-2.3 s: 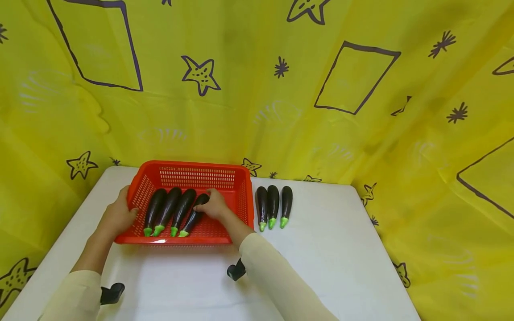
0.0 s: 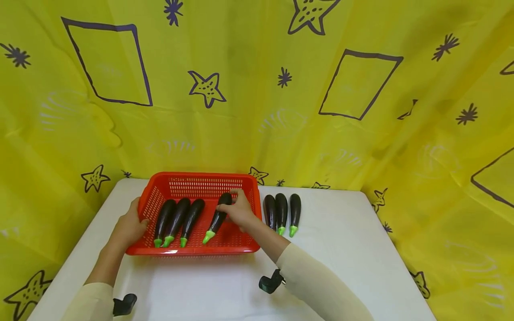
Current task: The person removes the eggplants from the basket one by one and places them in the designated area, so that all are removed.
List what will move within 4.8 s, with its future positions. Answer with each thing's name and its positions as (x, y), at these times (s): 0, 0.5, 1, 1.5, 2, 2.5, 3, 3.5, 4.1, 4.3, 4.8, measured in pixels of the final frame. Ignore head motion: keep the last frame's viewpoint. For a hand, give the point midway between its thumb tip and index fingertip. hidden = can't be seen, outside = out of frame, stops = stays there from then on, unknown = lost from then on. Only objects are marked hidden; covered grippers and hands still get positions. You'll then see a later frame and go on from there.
dark purple eggplant: (219, 216) (227, 212) (248, 209) (273, 210) (297, 214) (307, 214) (311, 213) (306, 213) stops
right hand: (227, 199) (234, 194) (255, 190) (282, 193) (306, 199) (315, 201) (319, 200) (315, 202) (311, 202) (311, 202) (314, 196)

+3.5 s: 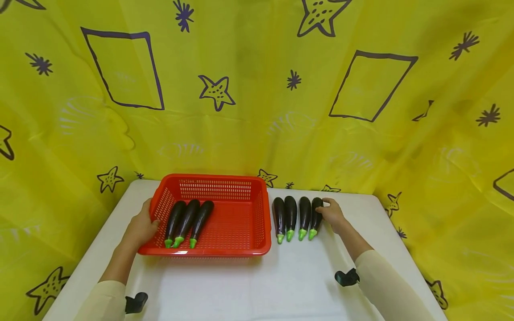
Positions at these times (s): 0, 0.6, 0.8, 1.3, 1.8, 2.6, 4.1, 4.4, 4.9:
right hand: (325, 205) (321, 205) (321, 205) (324, 199) (311, 189) (261, 193) (215, 202) (212, 201) (207, 207)

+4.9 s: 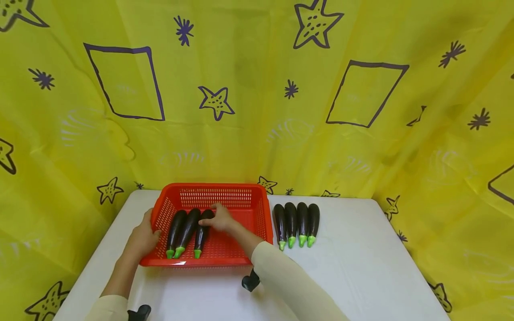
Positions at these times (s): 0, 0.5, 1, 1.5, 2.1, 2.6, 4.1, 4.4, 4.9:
dark purple eggplant: (203, 232) (204, 233) (205, 231) (212, 230) (224, 228) (229, 228) (253, 219) (263, 218) (281, 223)
right hand: (208, 215) (209, 218) (211, 221) (216, 218) (227, 216) (231, 215) (257, 203) (266, 201) (286, 206)

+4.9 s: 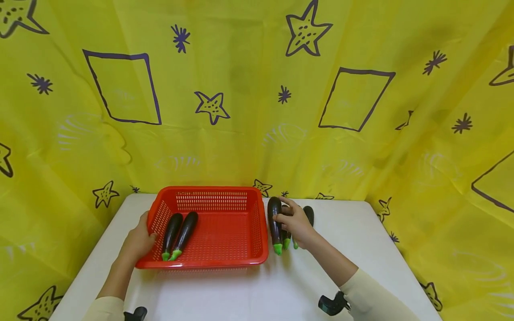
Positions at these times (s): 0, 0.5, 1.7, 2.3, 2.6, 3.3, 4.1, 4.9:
dark purple eggplant: (275, 224) (291, 226) (321, 223) stops
right hand: (281, 208) (298, 211) (330, 212) (332, 216) (329, 215) (328, 217) (331, 215) (307, 203)

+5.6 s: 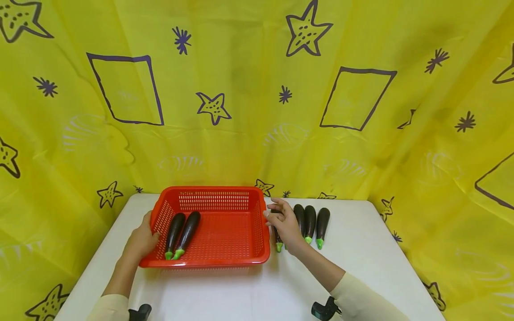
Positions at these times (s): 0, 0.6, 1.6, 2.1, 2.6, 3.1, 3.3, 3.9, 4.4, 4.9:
right hand: (272, 207) (249, 208) (220, 209) (207, 207) (204, 210) (205, 215) (204, 217) (199, 219) (196, 225) (196, 223)

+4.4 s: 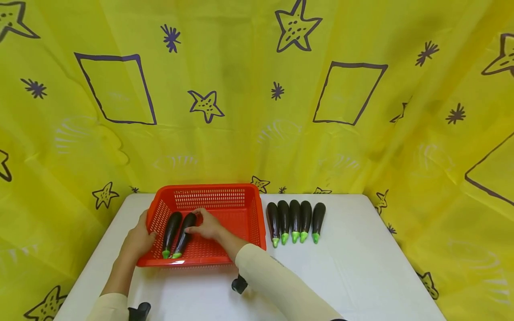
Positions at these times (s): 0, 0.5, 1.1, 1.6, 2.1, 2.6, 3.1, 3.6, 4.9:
dark purple eggplant: (185, 234) (187, 234) (189, 233) (193, 232) (196, 231) (203, 229) (215, 228) (229, 226) (266, 225)
right hand: (192, 223) (192, 222) (193, 222) (194, 217) (196, 216) (207, 213) (220, 212) (233, 209) (271, 207)

